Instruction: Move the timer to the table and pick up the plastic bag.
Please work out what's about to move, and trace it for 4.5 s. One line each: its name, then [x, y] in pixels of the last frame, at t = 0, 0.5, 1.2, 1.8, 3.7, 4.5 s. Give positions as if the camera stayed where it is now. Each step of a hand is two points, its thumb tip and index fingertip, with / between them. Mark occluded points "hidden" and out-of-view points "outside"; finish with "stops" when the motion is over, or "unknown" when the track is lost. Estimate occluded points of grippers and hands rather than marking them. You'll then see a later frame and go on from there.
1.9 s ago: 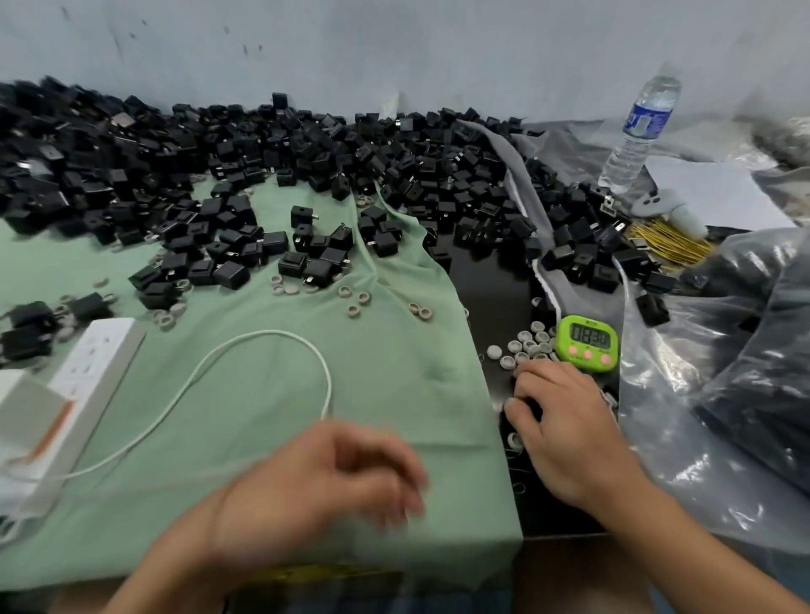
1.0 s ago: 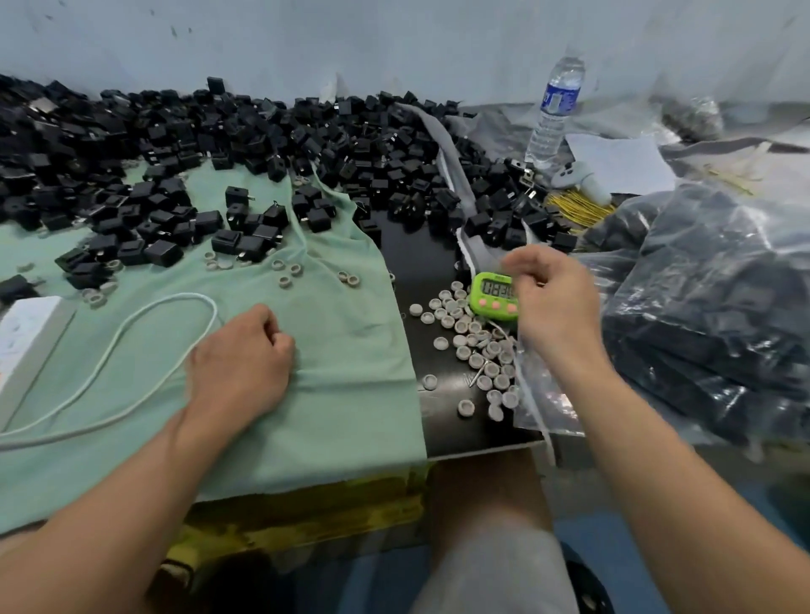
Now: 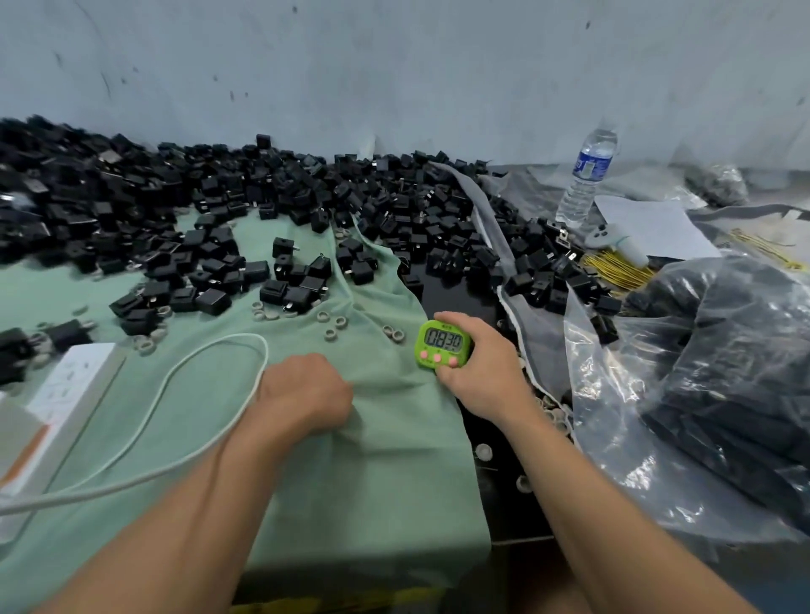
clear zip plastic bag: [633, 424] [633, 424] [633, 424] [622, 435] [472, 317] [608, 274]
left hand: [329, 382]/[317, 374] [345, 384]/[344, 373] [386, 366]/[402, 325] [408, 346]/[420, 320] [459, 275]/[470, 230] outside
right hand: [444, 366]/[436, 317] [429, 375]/[422, 319] [443, 354]/[429, 311] [613, 356]/[603, 358] [771, 272]/[771, 225] outside

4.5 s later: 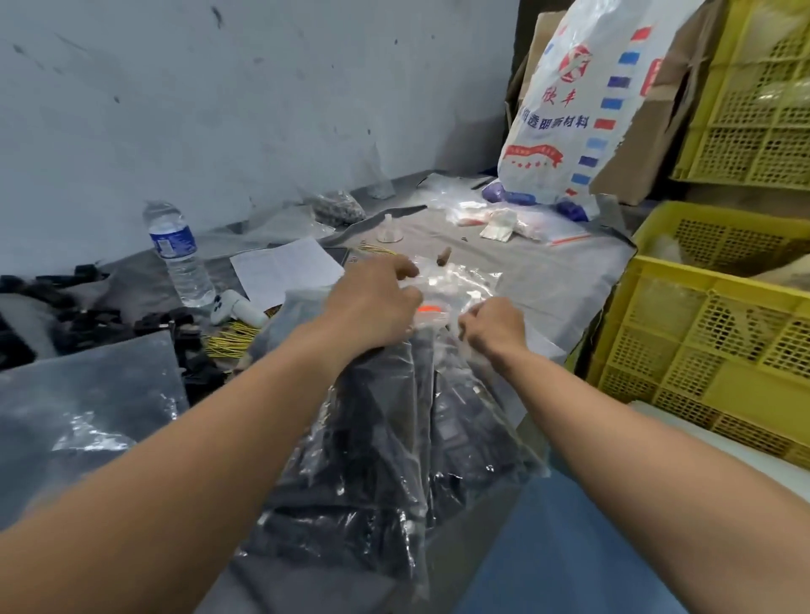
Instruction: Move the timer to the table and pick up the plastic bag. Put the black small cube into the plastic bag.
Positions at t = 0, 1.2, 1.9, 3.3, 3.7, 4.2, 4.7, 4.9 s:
green digital timer: outside outside outside outside outside [20, 570] [51, 554] [51, 554]
clear zip plastic bag: [86, 418] outside outside outside outside outside outside outside
clear zip plastic bag: [468, 304] [237, 385] stops
left hand: [415, 291]/[418, 272] outside unknown
right hand: [467, 321]/[466, 336] outside outside outside outside outside outside outside

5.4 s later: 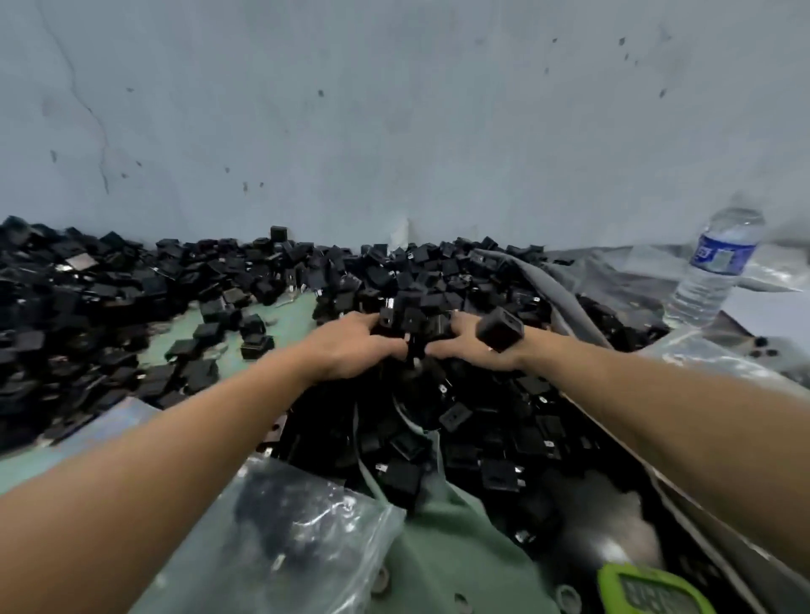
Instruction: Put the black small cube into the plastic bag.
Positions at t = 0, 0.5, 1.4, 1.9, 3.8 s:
clear zip plastic bag: [259, 532] [259, 532] [259, 532] [195, 527] outside
bunch of black cubes: [418, 380] [399, 415] stops
left hand: [416, 350]/[407, 335] [254, 296]/[209, 289] [346, 434]/[317, 412] outside outside
right hand: [421, 351]/[422, 353] [434, 286]/[453, 282] [515, 445]/[472, 440] [531, 593]/[506, 546] outside

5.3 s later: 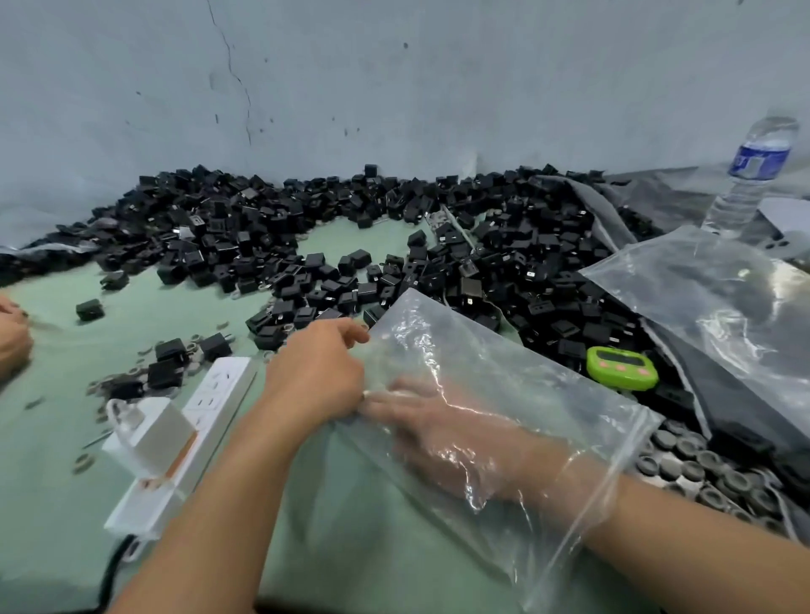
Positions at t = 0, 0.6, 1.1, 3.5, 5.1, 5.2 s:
clear zip plastic bag: [487, 430] [480, 439] [411, 383] [483, 430] [431, 399] [436, 383]
small black cube: hidden [338, 389] hidden [341, 406] hidden hidden
small black cube: hidden hidden hidden [399, 387] [311, 389] [315, 389]
left hand: [337, 374]/[368, 335] [334, 379]/[337, 362] [308, 394]/[277, 409] [347, 402]/[331, 414] [321, 393]/[298, 392] [328, 392]/[302, 394]
right hand: [395, 424]/[367, 396] [360, 442]/[334, 399] [525, 377]/[495, 400] [421, 367]/[411, 363] [494, 399]/[466, 410] [553, 365]/[534, 385]

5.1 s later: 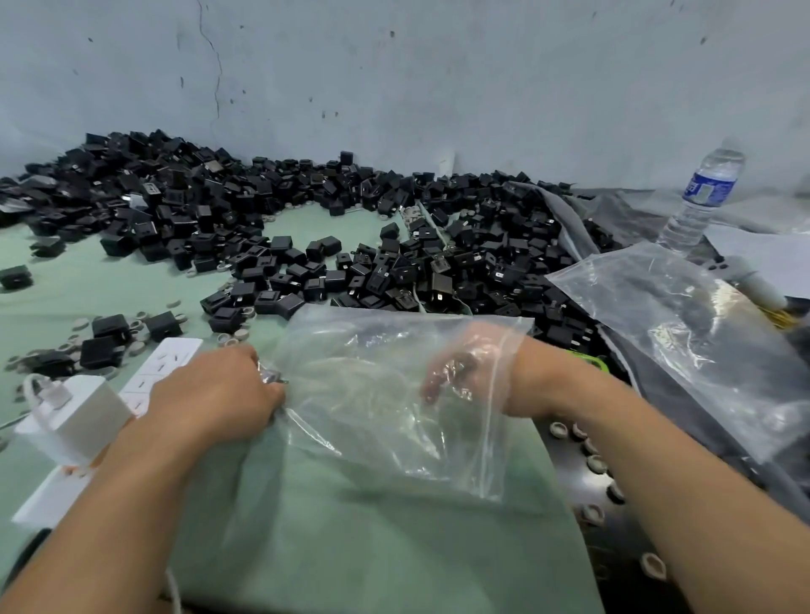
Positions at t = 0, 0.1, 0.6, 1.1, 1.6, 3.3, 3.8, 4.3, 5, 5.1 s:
clear zip plastic bag: [395, 392] [402, 377] [399, 390] [403, 390] [396, 379] [428, 396] [415, 390] [418, 393] stops
small black cube: hidden hidden [255, 411] [253, 413] [261, 407] [269, 412] [271, 418] [268, 408] hidden hidden
small black cube: [270, 376] [274, 376] [276, 386] [278, 387] [283, 385] [290, 385] [297, 388] hidden hidden hidden
small black cube: hidden hidden hidden [538, 305] [486, 381] hidden hidden [327, 363] [316, 357] [314, 357]
left hand: [280, 381]/[255, 379] [287, 381]/[259, 382] [276, 383]/[267, 382] [275, 369]/[271, 381] [268, 364]/[278, 369] [429, 358]/[423, 361] [282, 351]/[306, 308] [305, 350]/[305, 326] [329, 358]/[319, 326] [322, 356]/[317, 330]
right hand: [459, 394]/[430, 405] [518, 364]/[499, 382] [529, 341]/[486, 303] [554, 293]/[522, 296] [472, 357]/[454, 372] unknown

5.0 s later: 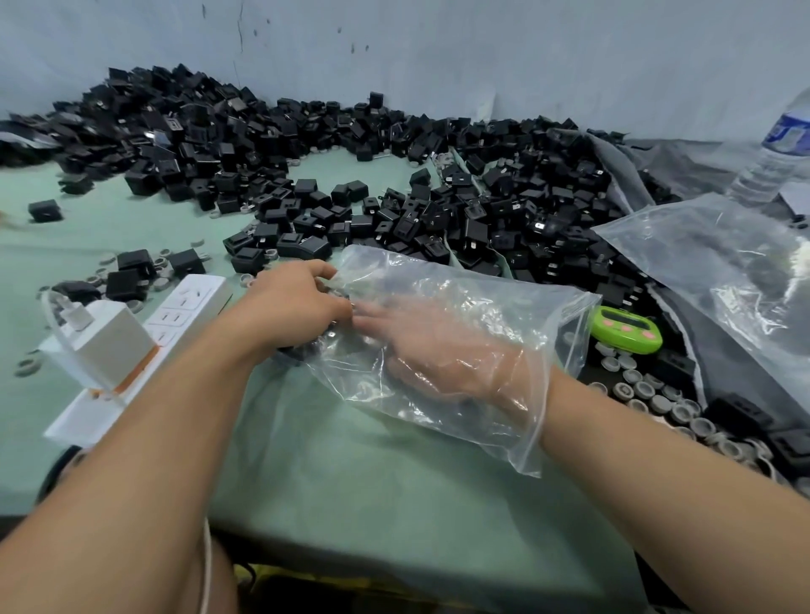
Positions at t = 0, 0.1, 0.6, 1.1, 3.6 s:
clear zip plastic bag: [449, 348] [449, 347] [438, 327] [441, 339] [481, 379]
small black cube: hidden hidden hidden [291, 356] [326, 371]
small black cube: hidden hidden hidden [314, 335] [357, 354]
left hand: [353, 303]/[344, 270] [346, 300]/[341, 273] [343, 296]/[333, 290] [340, 293]/[323, 272] [397, 329]/[380, 291]

